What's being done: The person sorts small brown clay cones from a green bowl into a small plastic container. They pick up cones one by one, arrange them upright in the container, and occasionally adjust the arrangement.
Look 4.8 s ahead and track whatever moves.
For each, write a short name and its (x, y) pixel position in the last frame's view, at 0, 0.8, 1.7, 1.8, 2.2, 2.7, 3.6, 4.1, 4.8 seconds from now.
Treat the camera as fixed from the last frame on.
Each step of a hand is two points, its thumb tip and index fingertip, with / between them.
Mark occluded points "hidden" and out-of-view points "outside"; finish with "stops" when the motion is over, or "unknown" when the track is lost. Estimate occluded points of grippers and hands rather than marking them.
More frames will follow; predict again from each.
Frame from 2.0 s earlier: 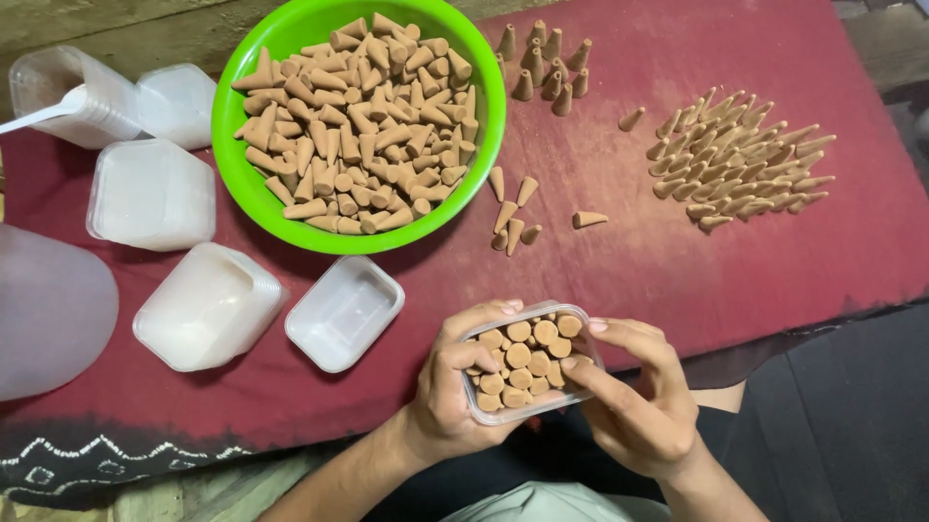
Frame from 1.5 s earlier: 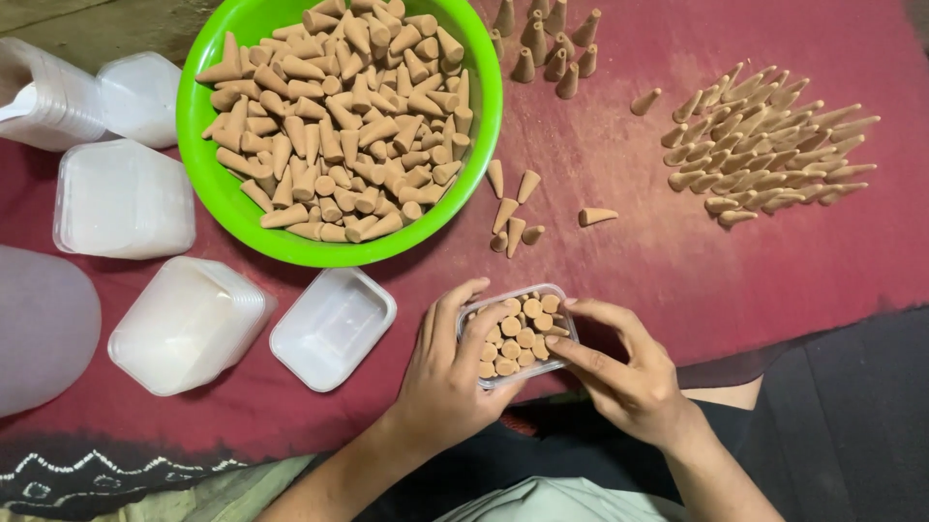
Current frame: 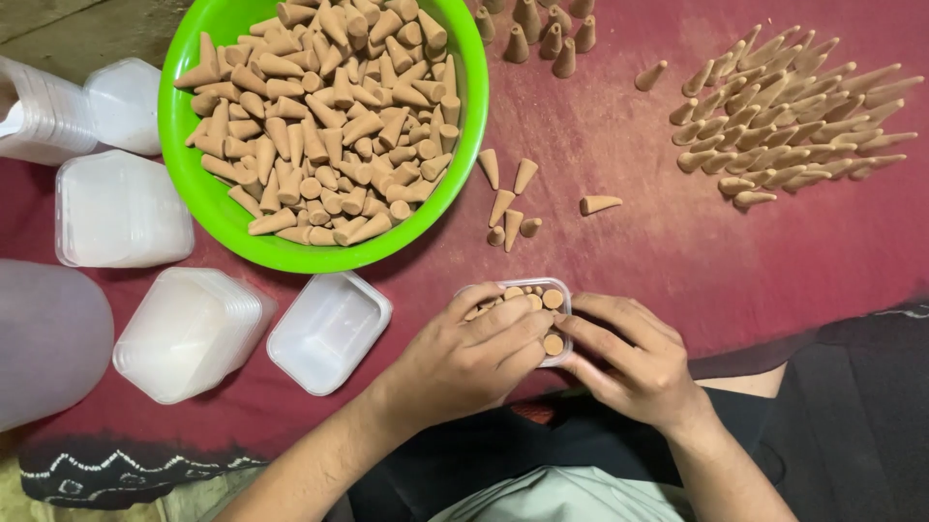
small clear plastic container filled with cones: (515, 323) (507, 321) (499, 319) (498, 318) (500, 318) (493, 320) (497, 320) (491, 320) (488, 310)
small brown clay cone: (599, 204) (599, 204) (599, 204) (599, 204) (599, 204) (592, 205) (583, 344) hidden hidden
left hand: (543, 338)/(541, 344) (539, 359)/(541, 344) (532, 363)/(527, 344) (530, 362)/(525, 343) (535, 361)/(531, 345) (533, 349)/(517, 355) (536, 366)/(518, 353) (522, 345)/(514, 349) (515, 381)/(502, 334)
right hand: (553, 344)/(557, 321) (541, 348)/(554, 313) (543, 356)/(548, 309) (545, 362)/(542, 313) (547, 368)/(534, 311) (592, 238)/(586, 197) (578, 351)/(583, 331) (567, 320)/(540, 318) (545, 347)/(536, 319)

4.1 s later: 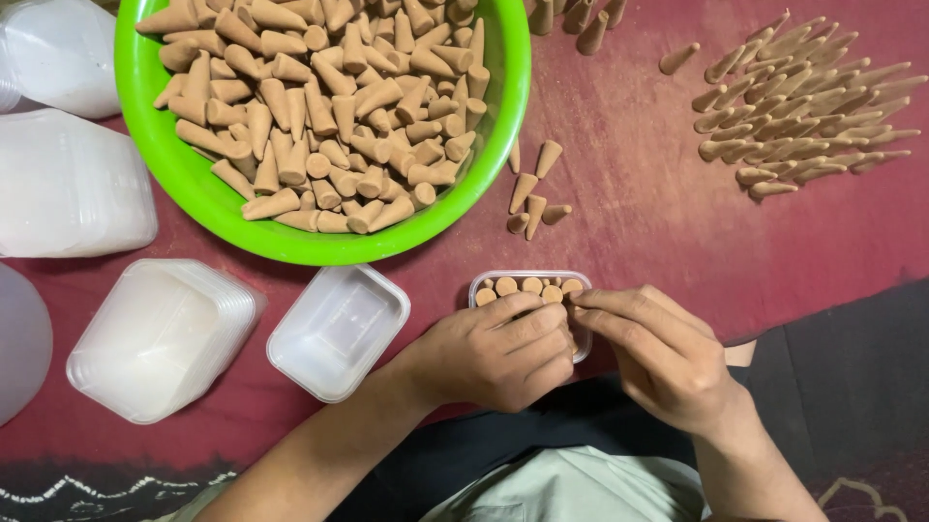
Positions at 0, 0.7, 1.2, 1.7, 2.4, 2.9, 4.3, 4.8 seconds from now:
left hand: (573, 344)/(553, 347) (577, 385)/(551, 333) (544, 313)/(542, 259) (540, 302)/(541, 271) (525, 323)/(522, 259) (512, 315)/(529, 253) (517, 306)/(546, 251) (513, 297)/(550, 254)
right hand: (613, 317)/(583, 314) (585, 344)/(576, 315) (574, 323)/(592, 286) (572, 314)/(582, 287) (552, 329)/(571, 260) (534, 327)/(551, 274) (551, 300)/(552, 286) (548, 299)/(553, 287)

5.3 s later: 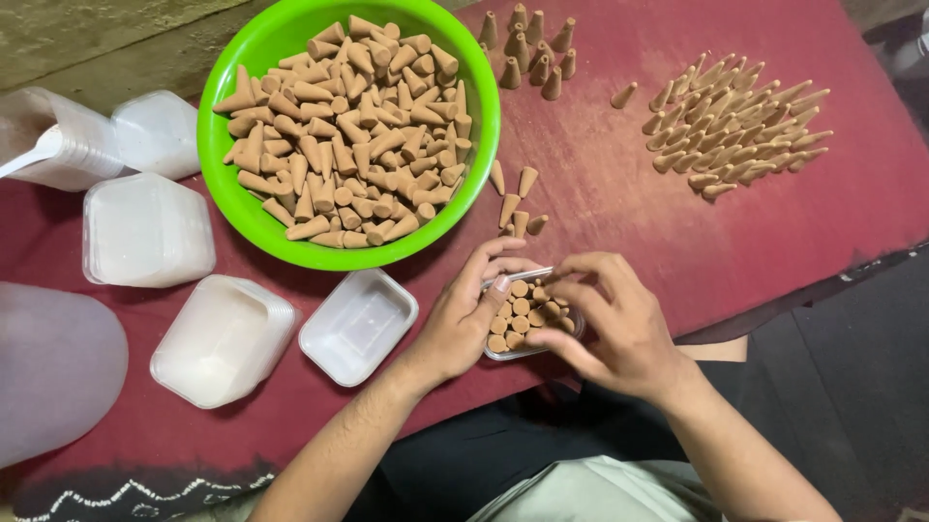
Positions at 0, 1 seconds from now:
small clear plastic container filled with cones: (528, 313) (566, 297)
left hand: (505, 278)/(525, 244) (482, 260)/(499, 239)
right hand: (531, 336)/(544, 289) (553, 349)/(548, 289)

